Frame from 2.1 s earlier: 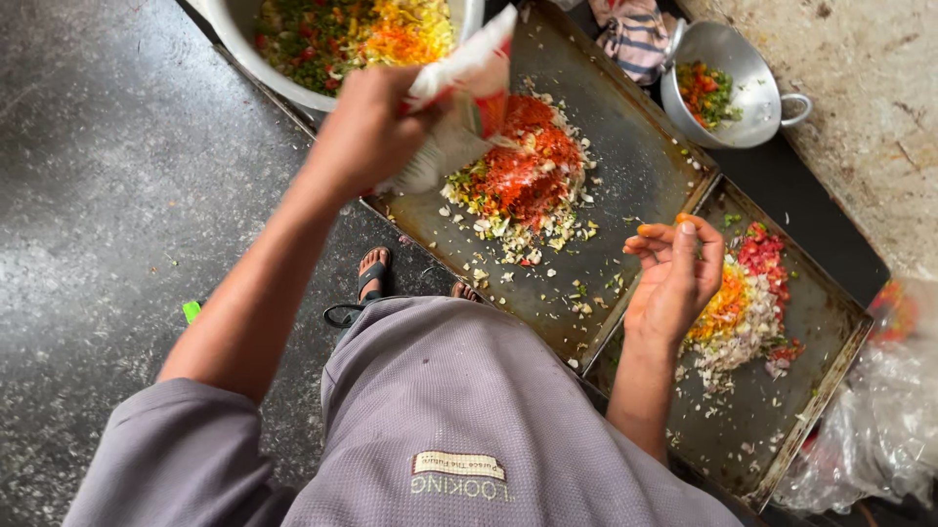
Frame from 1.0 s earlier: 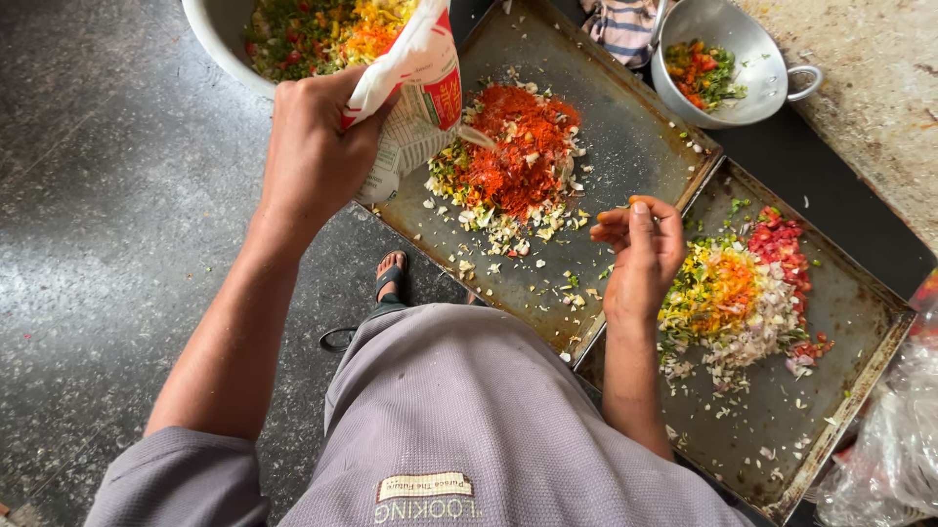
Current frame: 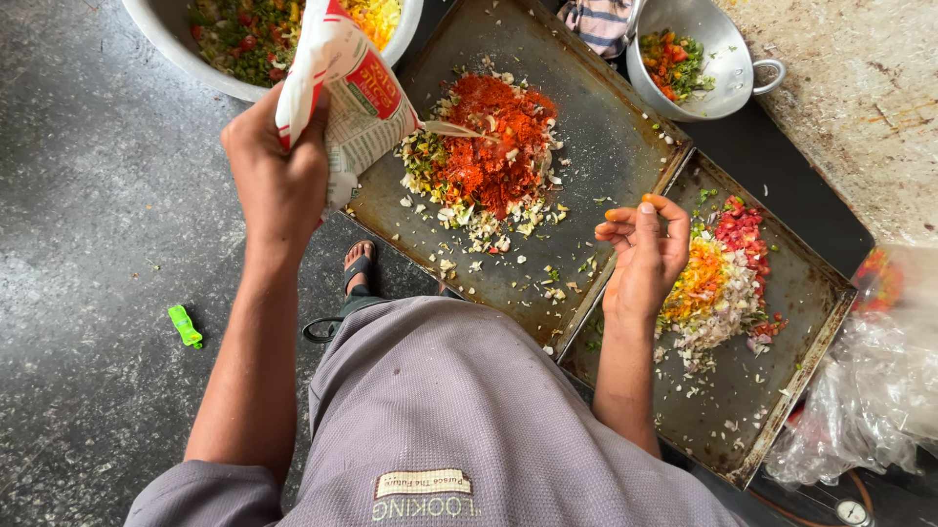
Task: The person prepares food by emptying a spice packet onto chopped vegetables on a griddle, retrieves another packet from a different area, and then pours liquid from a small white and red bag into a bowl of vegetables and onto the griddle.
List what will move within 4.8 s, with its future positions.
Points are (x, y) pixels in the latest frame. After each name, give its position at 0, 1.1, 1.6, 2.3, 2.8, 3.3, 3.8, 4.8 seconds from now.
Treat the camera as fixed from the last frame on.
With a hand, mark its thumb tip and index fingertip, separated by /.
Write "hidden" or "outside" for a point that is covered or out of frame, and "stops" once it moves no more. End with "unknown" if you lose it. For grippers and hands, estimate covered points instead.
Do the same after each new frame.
white and red plastic pouch: (349, 97) (736, 235) (748, 233) (732, 207) (700, 210) outside outside outside
left hand: (319, 99)/(321, 87) (701, 229)/(738, 207) (713, 228)/(756, 207) (709, 197)/(731, 187) (693, 152)/(719, 194) outside outside outside
right hand: (649, 208)/(650, 199) (811, 376)/(808, 374) (801, 373)/(800, 372) (799, 360)/(796, 358) (800, 354)/(798, 354) (779, 336)/(780, 336) stops

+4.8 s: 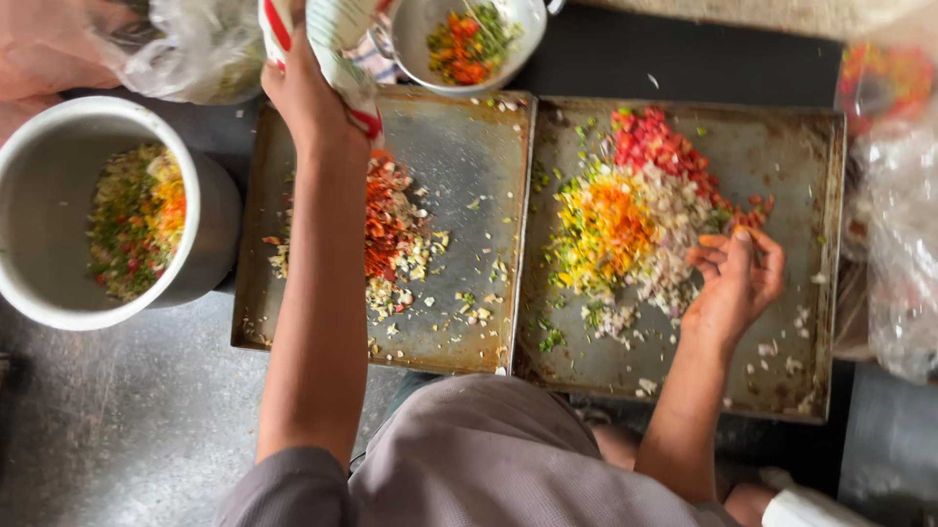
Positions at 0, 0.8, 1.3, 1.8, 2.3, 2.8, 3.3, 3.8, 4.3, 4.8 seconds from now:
white and red plastic pouch: (334, 37) (458, 139) (250, 253) (158, 310) (136, 314) (38, 407) outside outside hidden hidden
left hand: (306, 20)/(320, 16) (428, 117)/(412, 113) (219, 264)/(225, 246) (116, 321)/(131, 301) (97, 352)/(144, 313) (28, 459)/(76, 393) outside outside outside outside
right hand: (741, 236)/(748, 233) (754, 245)/(756, 243) (696, 220)/(700, 218) (582, 205)/(579, 202) (275, 314)/(281, 291) (49, 406)/(56, 378) outside outside unknown

